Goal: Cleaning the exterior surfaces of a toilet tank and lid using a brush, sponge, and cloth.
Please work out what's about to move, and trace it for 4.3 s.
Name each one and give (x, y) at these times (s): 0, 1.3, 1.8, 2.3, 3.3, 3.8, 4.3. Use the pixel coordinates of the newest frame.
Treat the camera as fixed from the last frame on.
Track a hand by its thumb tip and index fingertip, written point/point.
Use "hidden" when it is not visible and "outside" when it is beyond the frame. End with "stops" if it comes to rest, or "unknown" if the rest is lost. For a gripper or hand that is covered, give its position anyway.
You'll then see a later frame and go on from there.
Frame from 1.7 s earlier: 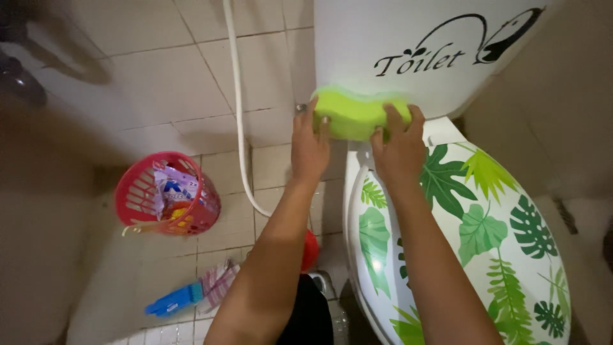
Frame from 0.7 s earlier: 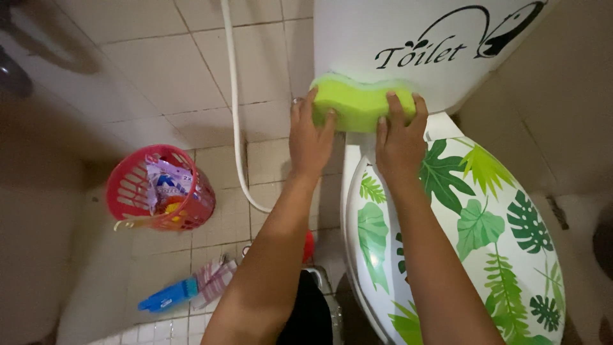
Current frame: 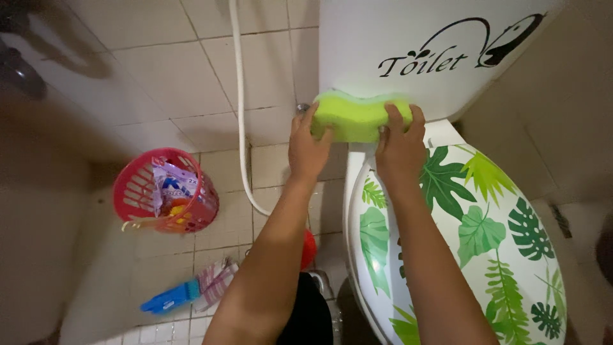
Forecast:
lime green sponge: (362, 116) (359, 111) (356, 118) (358, 120) (383, 103) (376, 83) (366, 82)
left hand: (330, 128)/(317, 102) (327, 115)/(311, 95) (328, 120)/(309, 108) (331, 122)/(311, 113) (329, 109)/(316, 83) (322, 113)/(308, 87) (318, 112)/(306, 86)
right hand: (384, 129)/(389, 107) (361, 134)/(387, 101) (361, 147)/(383, 104) (362, 145)/(386, 104) (376, 112)/(350, 85) (366, 95)/(340, 64) (355, 94)/(334, 66)

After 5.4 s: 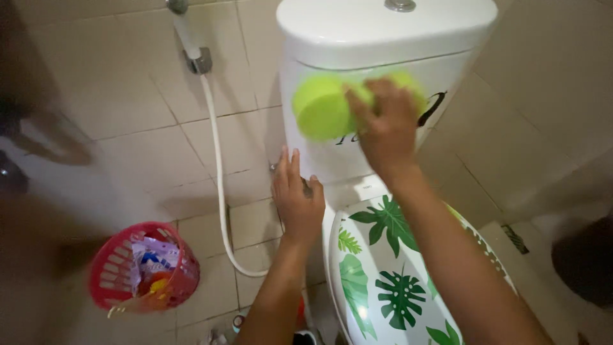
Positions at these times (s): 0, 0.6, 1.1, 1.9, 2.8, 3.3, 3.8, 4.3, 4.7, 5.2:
lime green sponge: (358, 104) (380, 97) (385, 103) (376, 111) (363, 171) (373, 147) (384, 132) (421, 113) (452, 90) (396, 168)
left hand: (313, 179)/(295, 151) (331, 183)/(316, 153) (326, 182)/(310, 157) (326, 182)/(313, 155) (332, 186)/(320, 157) (335, 185)/(322, 157) (348, 187)/(335, 155) (360, 187)/(353, 156) (369, 189)/(367, 157) (368, 194)/(366, 163)
right hand: (364, 106)/(348, 89) (388, 105)/(376, 80) (389, 110)/(378, 88) (380, 121)/(366, 97) (363, 174)/(349, 156) (373, 145)/(361, 131) (388, 144)/(377, 116) (416, 130)/(414, 102) (445, 115)/(454, 76) (397, 177)/(390, 162)

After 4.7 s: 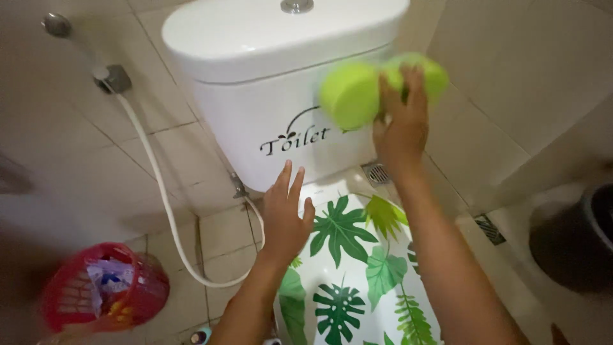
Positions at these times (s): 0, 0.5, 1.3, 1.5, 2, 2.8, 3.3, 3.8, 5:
lime green sponge: (383, 89) (352, 172) (283, 263) (308, 284) (317, 283) (206, 311) outside outside outside
left hand: (308, 201)/(301, 169) (307, 206)/(299, 175) (251, 305)/(231, 257) (282, 318)/(275, 271) (291, 305)/(287, 263) outside/(164, 321) outside outside outside
right hand: (382, 115)/(381, 74) (353, 180)/(344, 166) (283, 291)/(258, 258) (308, 303)/(290, 269) (325, 317)/(331, 265) (222, 335)/(215, 289) outside outside outside

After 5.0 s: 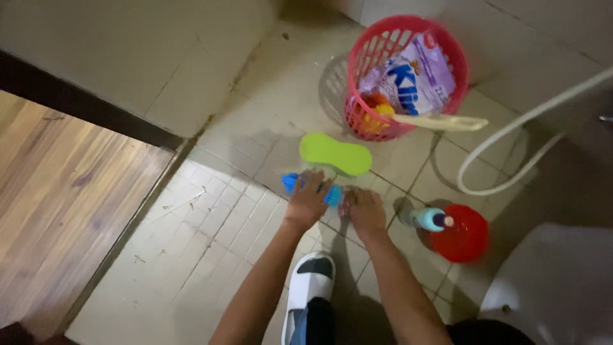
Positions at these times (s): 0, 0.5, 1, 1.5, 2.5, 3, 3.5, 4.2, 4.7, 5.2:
pink and white striped cloth: (352, 201) (381, 205) outside outside outside outside outside outside outside outside
left hand: (324, 202)/(331, 180) (364, 250)/(370, 198) outside outside outside outside outside outside unknown
right hand: (354, 208)/(352, 197) (400, 232)/(393, 207) outside outside outside outside outside outside outside outside

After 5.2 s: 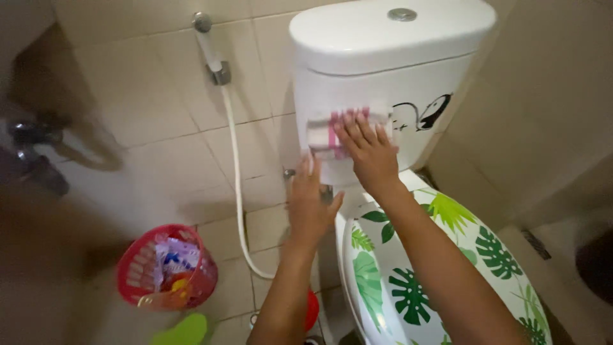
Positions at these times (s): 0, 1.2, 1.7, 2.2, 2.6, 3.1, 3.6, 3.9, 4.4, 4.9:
pink and white striped cloth: (347, 132) (351, 106) (340, 164) (336, 132) (332, 145) (336, 155) (344, 108) (333, 144) (331, 187) (333, 168)
left hand: (341, 196)/(312, 155) (323, 193)/(298, 156) (320, 194)/(306, 158) (324, 192)/(304, 156) (320, 188)/(303, 158) (325, 193)/(303, 160) (323, 190)/(299, 158) (325, 195)/(301, 162) (322, 214)/(301, 184) (316, 181)/(316, 156)
right hand: (360, 149)/(339, 123) (364, 115)/(347, 99) (349, 177)/(330, 162) (344, 142)/(324, 125) (343, 155)/(323, 139) (332, 169)/(319, 148) (349, 120)/(330, 105) (335, 156)/(318, 144) (335, 196)/(322, 184) (350, 184)/(340, 161)

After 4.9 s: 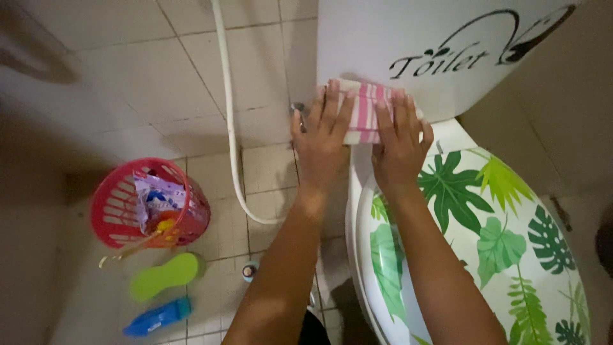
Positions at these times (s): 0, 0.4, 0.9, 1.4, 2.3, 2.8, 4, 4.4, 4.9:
pink and white striped cloth: (367, 113) (360, 125) (356, 126) (357, 119) (361, 129) (362, 125) (362, 134) (360, 129) (431, 21)
left hand: (339, 128)/(348, 92) (329, 135)/(337, 102) (319, 141)/(334, 107) (326, 141)/(338, 96) (340, 153)/(339, 115) (336, 147)/(345, 108) (332, 147)/(346, 116) (335, 149)/(347, 113) (335, 138)/(316, 97)
right hand: (385, 137)/(380, 104) (377, 146)/(370, 113) (377, 146)/(366, 116) (381, 140)/(371, 109) (381, 150)/(372, 119) (380, 147)/(371, 113) (380, 143)/(370, 119) (380, 145)/(371, 116) (452, 40)/(438, 6)

